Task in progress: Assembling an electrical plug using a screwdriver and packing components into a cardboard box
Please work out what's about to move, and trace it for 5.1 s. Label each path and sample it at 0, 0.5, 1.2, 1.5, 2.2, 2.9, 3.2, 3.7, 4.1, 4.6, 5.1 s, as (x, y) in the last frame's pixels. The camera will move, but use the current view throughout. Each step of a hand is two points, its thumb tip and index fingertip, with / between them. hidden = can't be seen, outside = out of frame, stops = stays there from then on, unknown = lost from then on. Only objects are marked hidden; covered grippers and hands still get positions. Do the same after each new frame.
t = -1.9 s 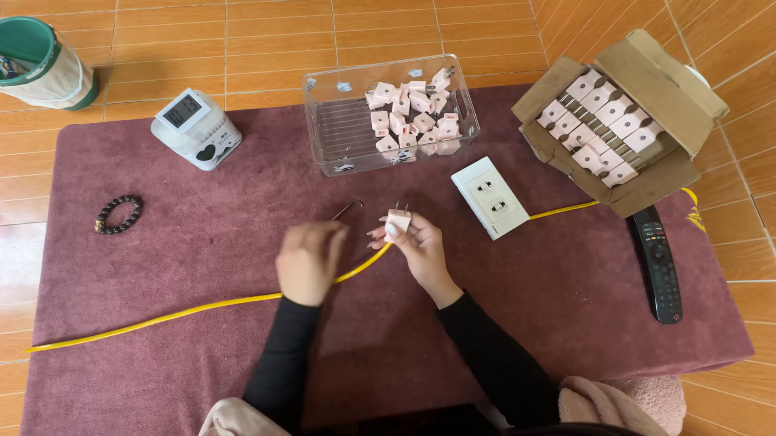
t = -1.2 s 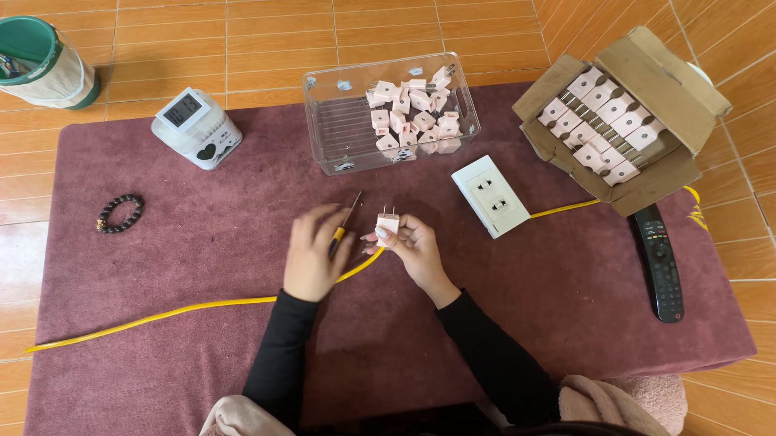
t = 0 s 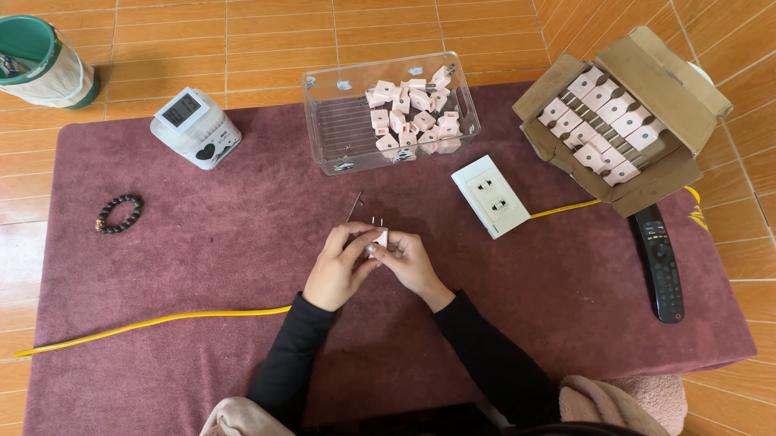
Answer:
pink plug with yellow cord: (378, 239) (382, 233) (411, 210) (407, 208) (402, 208) (398, 208) (396, 210) (396, 210) (396, 210) (399, 212) (412, 205)
yellow and blue screwdriver: (353, 210) (339, 234) (323, 223) (326, 229) (314, 226) (326, 233) (333, 235) (335, 235) (332, 233) (338, 237) (325, 235)
left hand: (380, 260)/(380, 231) (345, 238)/(340, 211) (328, 227)/(319, 208) (330, 225)/(325, 223) (322, 222)/(315, 222) (334, 228)/(330, 228) (344, 231)/(339, 230) (347, 232)/(343, 229) (342, 230)/(338, 229) (347, 234)/(343, 230) (338, 230)/(331, 230)
right hand: (369, 247)/(366, 247) (374, 243)/(370, 232) (397, 214)/(401, 214) (396, 214)/(395, 207) (395, 214)/(396, 211) (391, 217)/(392, 209) (391, 219)/(391, 211) (391, 220)/(390, 211) (392, 219)/(390, 212) (395, 213)/(394, 210) (407, 207)/(404, 202)

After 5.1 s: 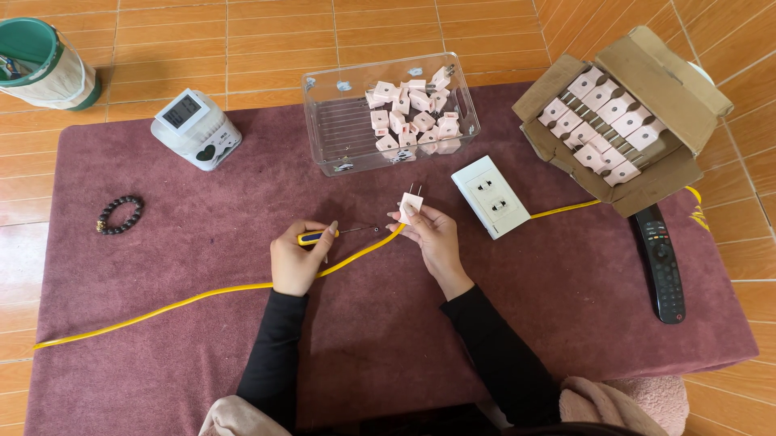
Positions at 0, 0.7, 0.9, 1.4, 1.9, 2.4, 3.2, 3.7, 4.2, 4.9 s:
pink plug with yellow cord: (411, 206) (404, 210) (395, 215) (384, 225) (384, 226) (410, 204) (398, 212) (390, 218) (400, 214) (409, 205)
left hand: (338, 231)/(330, 232) (332, 229)/(326, 231) (326, 224)/(322, 228) (325, 226)/(321, 227) (329, 227)/(325, 229) (319, 225)/(318, 232) (326, 220)/(325, 221) (329, 224)/(332, 229) (317, 221)/(321, 225) (313, 221)/(318, 225)
right hand: (407, 208)/(403, 203) (401, 215)/(397, 208) (394, 220)/(390, 213) (383, 232)/(377, 224) (385, 233)/(376, 225) (408, 210)/(402, 205) (396, 219)/(391, 207) (389, 227)/(383, 214) (398, 221)/(389, 209) (405, 213)/(400, 198)

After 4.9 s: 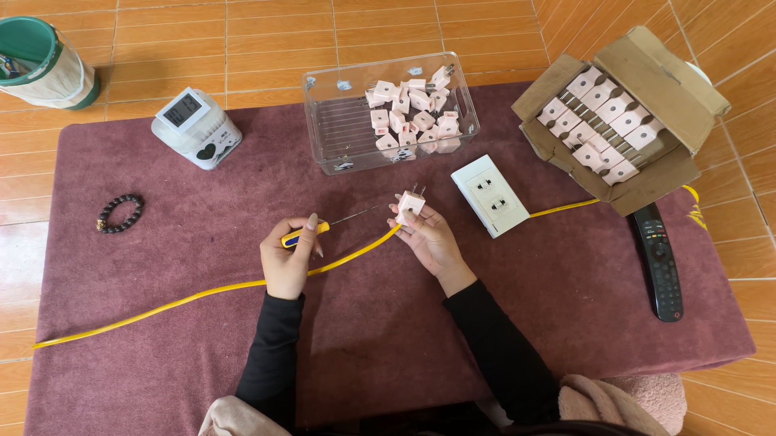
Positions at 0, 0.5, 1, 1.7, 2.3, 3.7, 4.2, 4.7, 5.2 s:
pink plug with yellow cord: (410, 206) (415, 202) (412, 200) (407, 204) (404, 204) (379, 256) (324, 220) (368, 242) (360, 238)
yellow and blue screwdriver: (314, 231) (314, 231) (316, 232) (349, 239) (343, 241) (338, 220) stops
left hand: (314, 221)/(319, 225) (315, 220)/(320, 224) (317, 221)/(322, 224) (355, 242)/(354, 230) (347, 240)/(347, 235) (380, 253)/(385, 243) (309, 212)/(315, 219) (361, 231)/(363, 237) (359, 235)/(354, 230)
right hand: (405, 213)/(401, 199) (409, 211)/(404, 198) (417, 208)/(409, 198) (400, 215)/(403, 204) (395, 217)/(399, 205) (387, 235)/(377, 246) (376, 242)/(368, 230) (373, 246)/(370, 240) (440, 207)/(471, 187)

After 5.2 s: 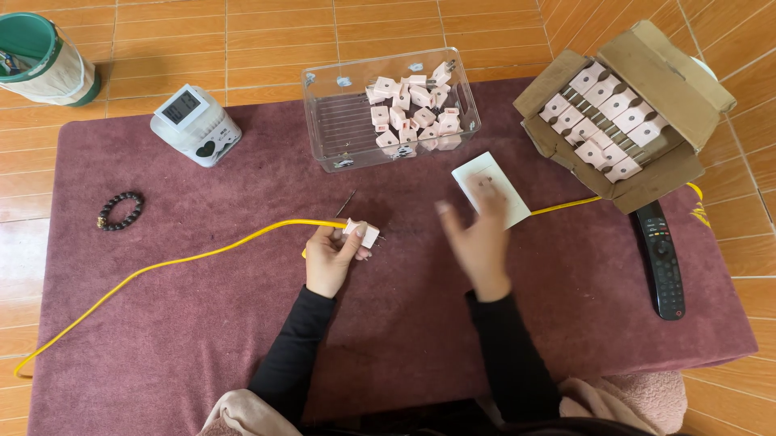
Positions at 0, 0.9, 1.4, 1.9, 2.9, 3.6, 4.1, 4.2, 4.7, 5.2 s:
white power socket with yellow cord: (490, 190) (377, 246) stops
left hand: (360, 231)/(355, 226) (351, 226)/(338, 234) (364, 233)/(348, 245) stops
right hand: (441, 202)/(472, 181) (377, 273)/(381, 221) (399, 269)/(408, 211) unknown

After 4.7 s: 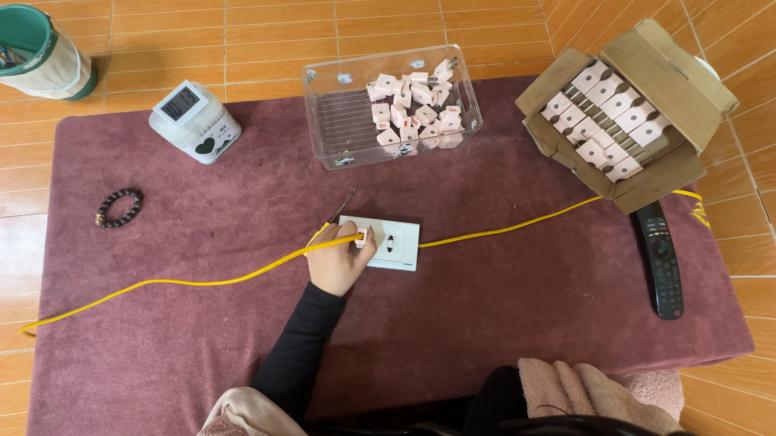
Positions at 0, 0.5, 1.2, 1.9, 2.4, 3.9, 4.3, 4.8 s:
right hand: (539, 412)/(539, 350) (555, 387)/(541, 356) (566, 375)/(547, 358) (556, 385)/(541, 363) stops

